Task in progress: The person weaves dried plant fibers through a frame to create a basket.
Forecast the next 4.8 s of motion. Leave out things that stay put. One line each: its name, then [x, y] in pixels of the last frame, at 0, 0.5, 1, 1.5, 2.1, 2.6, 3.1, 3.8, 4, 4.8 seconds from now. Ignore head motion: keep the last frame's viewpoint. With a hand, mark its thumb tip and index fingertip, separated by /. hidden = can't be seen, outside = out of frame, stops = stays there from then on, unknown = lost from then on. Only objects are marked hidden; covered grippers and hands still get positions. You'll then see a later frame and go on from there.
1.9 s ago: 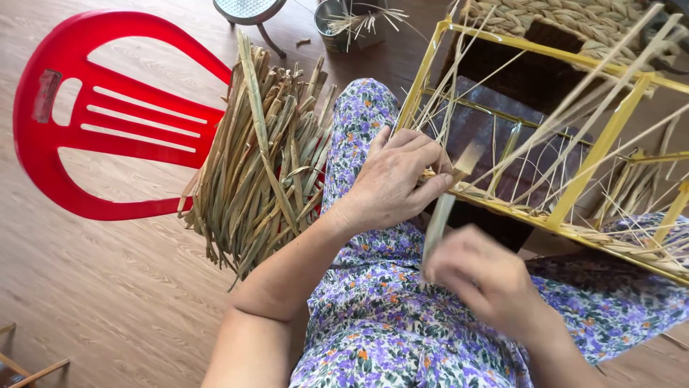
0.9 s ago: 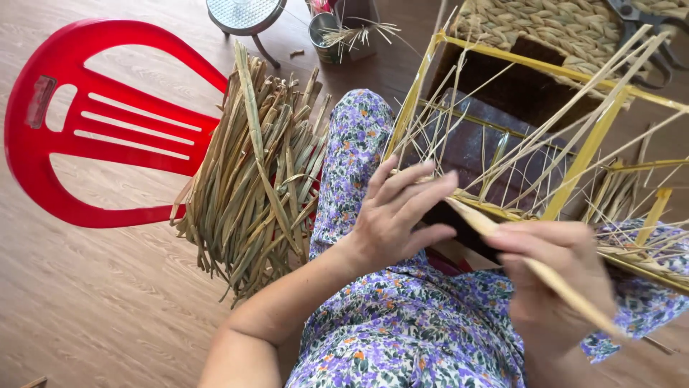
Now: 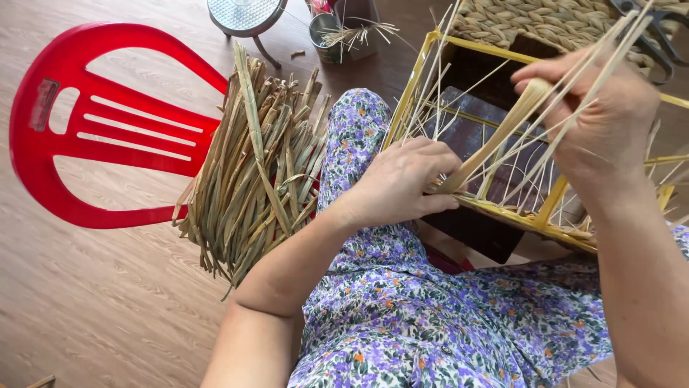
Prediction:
flat dried fiber strand: [506, 127] [504, 145] [486, 159] [476, 169] [518, 273] [467, 304] [502, 78] [506, 149] [510, 152] [479, 184]
left hand: [455, 203]/[458, 180] [456, 209]/[451, 187] [451, 199]/[451, 186] [450, 183]/[455, 162] [455, 183]/[459, 166] [458, 188]/[455, 188] [466, 176]/[443, 180] [466, 212]/[459, 187] [461, 212]/[459, 187] [455, 205]/[459, 180]
right hand: [526, 81]/[533, 76] [499, 127]/[495, 132] [528, 168]/[520, 145] [463, 232]/[464, 223] [486, 248]/[478, 232] [449, 298]/[447, 274] [591, 166]/[574, 145] [513, 119]/[510, 116] [516, 123]/[508, 123] [477, 174]/[465, 166]

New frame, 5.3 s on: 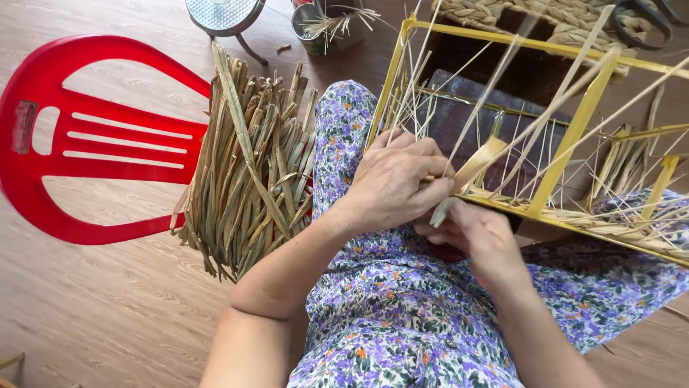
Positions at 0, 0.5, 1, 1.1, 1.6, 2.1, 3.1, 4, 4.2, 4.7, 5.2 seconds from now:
yellow wire basket frame with woven base: [538, 145] [533, 147] [534, 145] [535, 151] [522, 151] [532, 146] [530, 145] [529, 146] [524, 144] [529, 145] [531, 150]
flat dried fiber strand: [468, 172] [455, 273] [487, 263] [457, 265] [520, 76] [505, 136] [476, 170] [483, 261] [496, 226] [471, 266] [520, 104]
left hand: [451, 185]/[445, 181] [454, 187]/[437, 179] [443, 192]/[439, 158] [442, 209]/[438, 179] [454, 178]/[448, 164] [462, 194]/[468, 169] [457, 196]/[454, 182] [468, 183]/[469, 168] [467, 193]/[477, 186] [465, 205]/[466, 188] [470, 184]/[460, 169]
right hand: [459, 208]/[434, 214] [455, 230]/[430, 239] [504, 259]/[479, 285] [470, 262]/[443, 277] [528, 166]/[512, 151] [525, 105]/[529, 91] [495, 179]/[485, 166] [495, 236]/[479, 229] [508, 239]/[497, 246] [472, 262]/[459, 269] [504, 227]/[493, 228]

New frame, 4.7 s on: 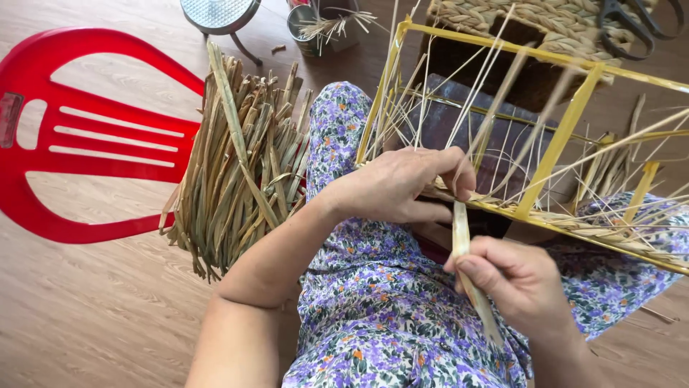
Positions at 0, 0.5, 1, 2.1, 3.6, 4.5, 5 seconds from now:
flat dried fiber strand: [467, 264] [515, 106] [496, 146] [495, 166] [491, 176] [498, 244] [491, 159]
left hand: [462, 203]/[463, 187] [467, 183]/[457, 169] [475, 185]/[468, 178] [463, 202]/[462, 174] [474, 196]/[460, 187] [468, 194]/[457, 180] [470, 199]/[463, 184]
right hand: [468, 260]/[455, 267] [500, 225]/[489, 226] [512, 134]/[506, 119] [495, 162]/[485, 153] [542, 223]/[529, 205] [491, 244]/[475, 267] [509, 220]/[497, 217]

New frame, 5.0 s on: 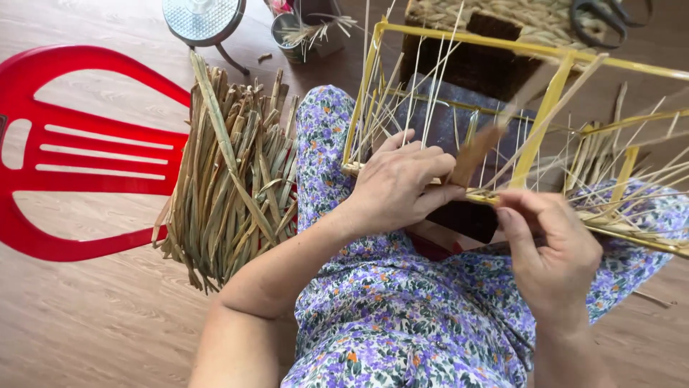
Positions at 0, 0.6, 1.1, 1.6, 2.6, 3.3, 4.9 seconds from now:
yellow wire basket frame with woven base: [508, 142] [510, 148] [518, 138] [520, 136] [516, 140] [519, 145] [529, 179]
flat dried fiber strand: [476, 153] [512, 159] [500, 175] [502, 167] [484, 182] [479, 232] [484, 287]
left hand: [457, 194]/[449, 179] [502, 167]/[482, 184] [479, 233]/[471, 194] [475, 208]/[473, 186] [471, 191]/[459, 189] [472, 213]/[478, 198] [466, 230]/[459, 223]
right hand: [495, 214]/[484, 210] [519, 177]/[506, 152] [511, 167]/[503, 147] [515, 150]/[506, 143] [474, 221]/[468, 217] [476, 243]/[462, 258] outside

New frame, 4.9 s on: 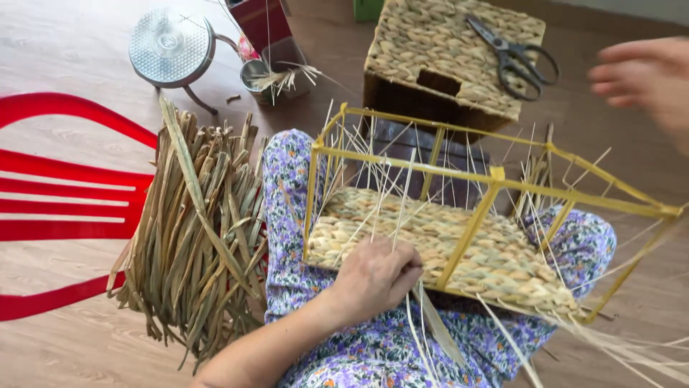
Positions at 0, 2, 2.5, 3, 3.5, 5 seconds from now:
yellow wire basket frame with woven base: [468, 221] [455, 218] [456, 219] [457, 216] [456, 220] [467, 223]
flat dried fiber strand: [439, 325] [456, 314] [456, 315] [453, 308] [451, 309] [446, 308]
black-handled scissors: [510, 54] hidden [501, 318] [495, 316] [476, 318] [561, 364]
left hand: [420, 270]/[412, 264] [420, 239]/[415, 234] [422, 249]/[417, 245] [426, 252]/[421, 247] [430, 253]/[425, 247] [448, 252]/[445, 245]
right hand: [589, 71]/[589, 54] outside/[673, 351] [526, 357]/[524, 298] [528, 355]/[520, 303] [503, 349]/[498, 296] outside/[576, 358]

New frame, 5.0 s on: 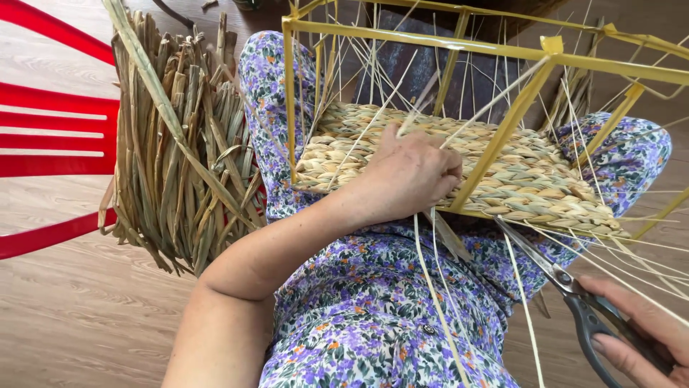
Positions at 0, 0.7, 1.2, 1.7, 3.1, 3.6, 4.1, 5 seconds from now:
yellow wire basket frame with woven base: [479, 140] [501, 142] [484, 142] [464, 141] [471, 122] [464, 130] stops
black-handled scissors: [573, 291] [565, 304] [609, 164] outside outside outside outside hidden
left hand: [454, 175]/[452, 168] [481, 151]/[513, 132] [456, 171]/[462, 166] [447, 192]/[445, 187] [471, 178]/[474, 174] [477, 184]/[471, 175] [481, 187]/[475, 175] [453, 172]/[444, 166]
right hand: [594, 340]/[588, 285] [583, 347]/[581, 300] unknown

